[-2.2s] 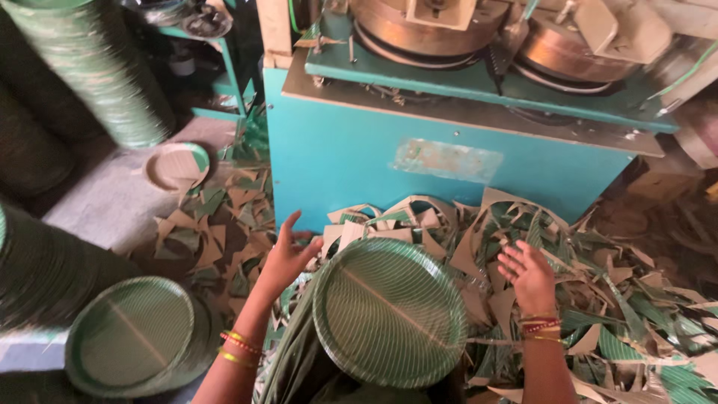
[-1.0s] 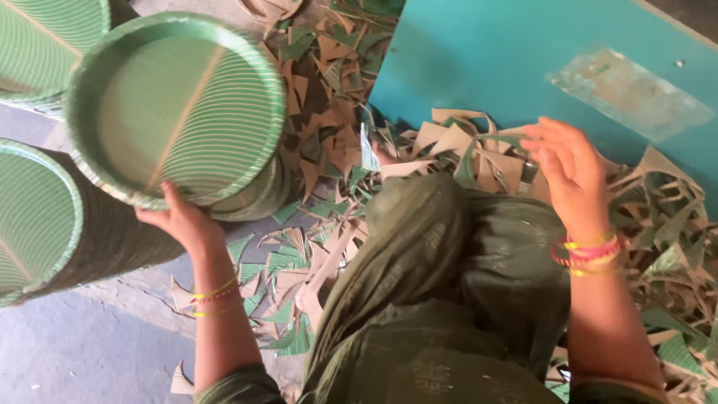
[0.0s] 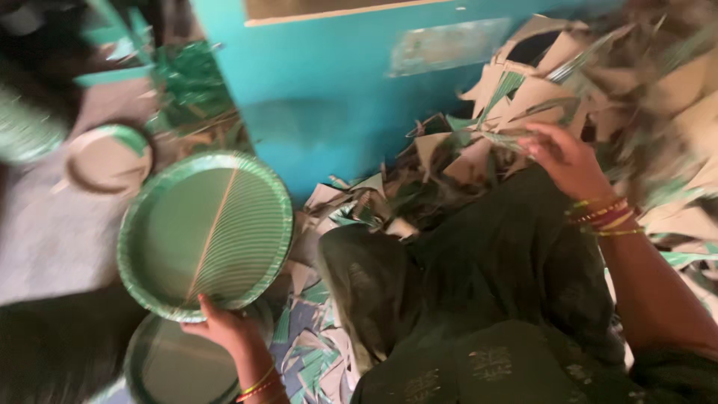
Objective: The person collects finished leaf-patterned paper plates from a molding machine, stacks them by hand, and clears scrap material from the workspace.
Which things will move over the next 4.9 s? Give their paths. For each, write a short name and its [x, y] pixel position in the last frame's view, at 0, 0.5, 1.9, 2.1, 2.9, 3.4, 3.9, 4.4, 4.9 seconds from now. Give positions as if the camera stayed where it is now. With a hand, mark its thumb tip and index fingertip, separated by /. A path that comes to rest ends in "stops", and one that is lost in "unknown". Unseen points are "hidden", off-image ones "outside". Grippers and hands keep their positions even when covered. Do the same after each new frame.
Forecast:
green leaf-patterned paper plate: [205, 236] [282, 219] [435, 219] [452, 251] [471, 260] [476, 255] stops
green paper plate with folded brown flap: hidden hidden hidden hidden hidden outside outside [376, 153] [450, 149]
green paper plate with brown edge patch: hidden hidden hidden hidden hidden hidden hidden outside [580, 115]
green and brown paper trim scrap: hidden hidden hidden hidden hidden outside [647, 14] [537, 157] hidden
left hand: [204, 298]/[184, 304] [264, 269]/[250, 253] [381, 266]/[379, 244] [395, 263]/[371, 249] [415, 279]/[389, 266] [498, 127]/[467, 107] [442, 8]/[397, 2] [322, 173]/[323, 174] [407, 214]/[369, 199]
right hand: [535, 150]/[530, 128] [607, 220]/[614, 205] [602, 223]/[604, 209] [547, 214]/[551, 194] [471, 277]/[455, 247] [602, 108]/[592, 95] outside [640, 18]/[655, 9] [622, 157]/[601, 149]

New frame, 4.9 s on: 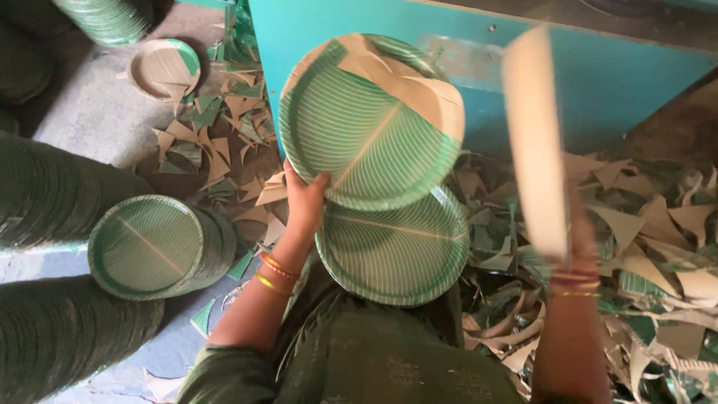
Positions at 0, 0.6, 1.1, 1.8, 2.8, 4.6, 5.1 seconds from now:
green paper plate with folded brown flap: [370, 121] [366, 158] [402, 217] [406, 273] hidden hidden hidden
green paper plate with brown edge patch: [536, 140] [454, 213] [525, 157] [377, 152] [398, 240] [383, 244] [383, 244]
green leaf-patterned paper plate: hidden hidden hidden hidden hidden [375, 55] [249, 67]
green leaf-patterned paper plate: hidden hidden hidden hidden hidden outside [523, 5]
green and brown paper trim scrap: hidden hidden hidden hidden hidden [453, 123] [127, 19]
left hand: [327, 176]/[300, 152] [334, 204]/[306, 173] [345, 233]/[311, 190] [290, 188]/[285, 176] [329, 226]/[331, 189] [306, 81]/[306, 71] [197, 86]/[185, 74]
right hand: [560, 193]/[548, 182] [483, 229]/[483, 196] [538, 217]/[558, 191] [494, 189]/[486, 162] [472, 210]/[475, 203] [703, 7]/outside [574, 57]/[584, 41]

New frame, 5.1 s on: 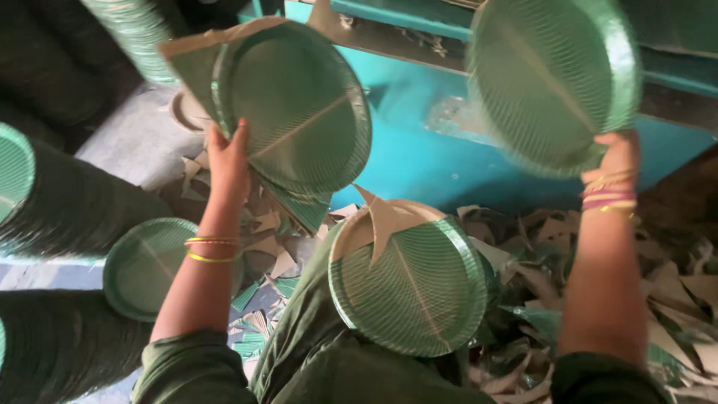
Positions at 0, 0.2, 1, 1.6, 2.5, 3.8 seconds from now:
green leaf-patterned paper plate: [554, 79] [434, 118] [437, 129] [515, 111] [417, 180] [410, 287]
green and brown paper trim scrap: [196, 62] [252, 45] [250, 160] [274, 177] hidden hidden
left hand: [246, 123]/[237, 111] [270, 127]/[268, 115] [333, 148]/[324, 117] [376, 125]/[357, 100] [337, 205]/[323, 179] [365, 181]/[349, 155]
right hand: [601, 128]/[611, 114] [519, 127]/[532, 88] [518, 133]/[537, 100] [542, 161]/[573, 145] [495, 209]/[490, 183] [522, 243]/[533, 226]

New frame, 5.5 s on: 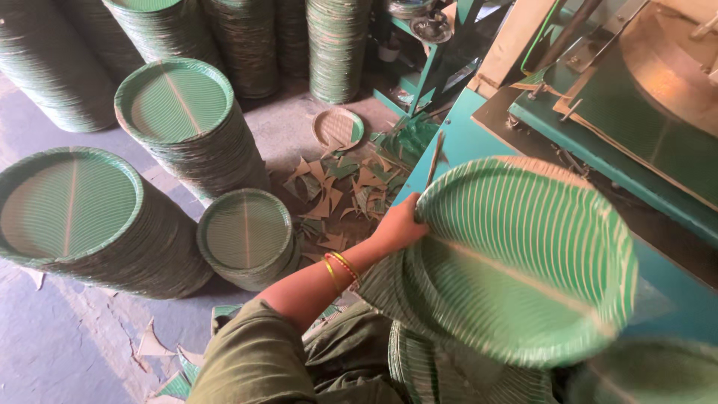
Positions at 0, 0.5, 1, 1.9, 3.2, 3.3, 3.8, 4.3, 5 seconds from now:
green leaf-patterned paper plate: [522, 261] [566, 299] hidden hidden hidden hidden hidden hidden hidden
green leaf-patterned paper plate: hidden hidden hidden outside [495, 329] [494, 332] [514, 342] stops
green leaf-patterned paper plate: hidden hidden hidden hidden hidden hidden hidden [621, 145] [537, 218]
green leaf-patterned paper plate: hidden hidden hidden hidden hidden hidden hidden outside [677, 317]
green and brown paper trim scrap: [387, 286] [435, 303] [497, 343] [538, 185] hidden hidden hidden hidden hidden
green and brown paper trim scrap: hidden hidden hidden hidden hidden hidden hidden [607, 233] [449, 253]
left hand: [426, 224]/[423, 197] [506, 247]/[506, 207] [575, 289]/[569, 281] [615, 237]/[594, 190] [439, 263]/[440, 249] [440, 259]/[438, 245] [628, 147]/[564, 141] [566, 164]/[539, 134] [508, 201]/[501, 183]

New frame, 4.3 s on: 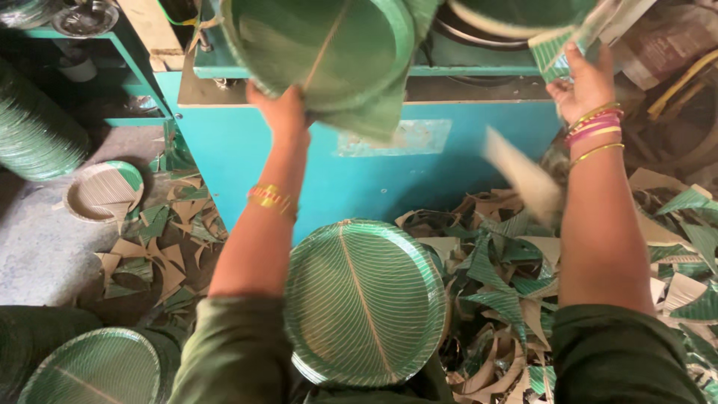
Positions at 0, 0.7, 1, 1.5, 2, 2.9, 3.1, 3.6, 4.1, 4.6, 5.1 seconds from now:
green leaf-patterned paper plate: [317, 39] [307, 174] hidden hidden hidden hidden hidden hidden hidden hidden hidden
green leaf-patterned paper plate: [522, 13] [455, 148] [427, 161] [543, 116] [478, 140] [364, 287] [367, 291] [357, 301] [354, 304] [366, 315] [366, 315]
green and brown paper trim scrap: [376, 118] [272, 274] [302, 252] [313, 159] hidden hidden hidden hidden hidden hidden hidden
green and brown paper trim scrap: hidden hidden hidden hidden hidden hidden hidden hidden hidden [340, 14] [277, 42]
left hand: [297, 91]/[255, 81] [270, 186]/[251, 172] [327, 161]/[327, 147] [267, 133]/[265, 125] [392, 138]/[380, 120] [293, 256]/[282, 244] [291, 256]/[285, 249] [286, 260]/[280, 258] [300, 268]/[288, 248] [265, 179]/[257, 160] [341, 37]/[296, 63]
right hand: [570, 51]/[593, 37] [528, 124]/[534, 95] [493, 119]/[500, 85] [600, 146]/[628, 129] [545, 180]/[555, 163] [441, 277]/[446, 252] [441, 281]/[444, 255] [434, 288]/[436, 264] [432, 289]/[435, 266] [502, 215]/[494, 203] [585, 71]/[612, 63]

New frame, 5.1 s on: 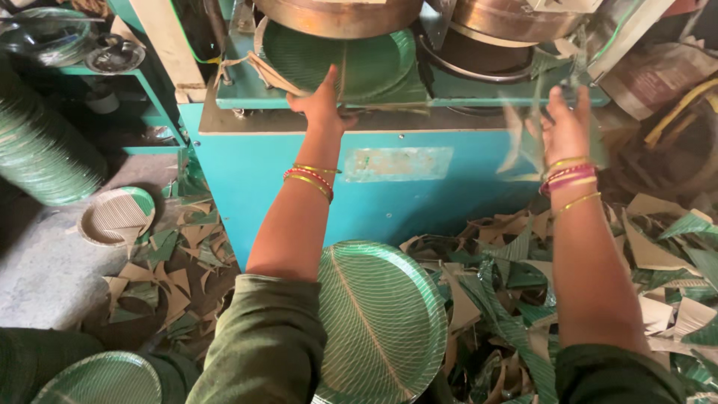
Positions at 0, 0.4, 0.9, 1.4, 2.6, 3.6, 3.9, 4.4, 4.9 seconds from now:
green leaf-patterned paper plate: [337, 56] [344, 112] [273, 200] hidden hidden hidden hidden hidden hidden
green leaf-patterned paper plate: hidden [497, 70] [409, 146] [370, 190] [448, 130] [356, 306] [355, 306] [347, 303] [345, 307]
green and brown paper trim scrap: [275, 76] [355, 212] [268, 297] [269, 125] hidden hidden hidden hidden hidden
left hand: [333, 70]/[292, 94] [289, 153]/[266, 140] [218, 209]/[199, 193] [247, 163]/[265, 164] [359, 157]/[338, 134] [292, 297]/[274, 268] [294, 297]/[275, 266] [287, 294]/[272, 264] [310, 172]/[291, 151]
right hand: [556, 93]/[581, 85] [543, 100]/[570, 108] [478, 136]/[477, 118] [439, 153]/[444, 118] [500, 164]/[512, 158] [376, 225]/[375, 198] [303, 161]/[308, 131] [282, 125]/[298, 102] [475, 111]/[484, 98]

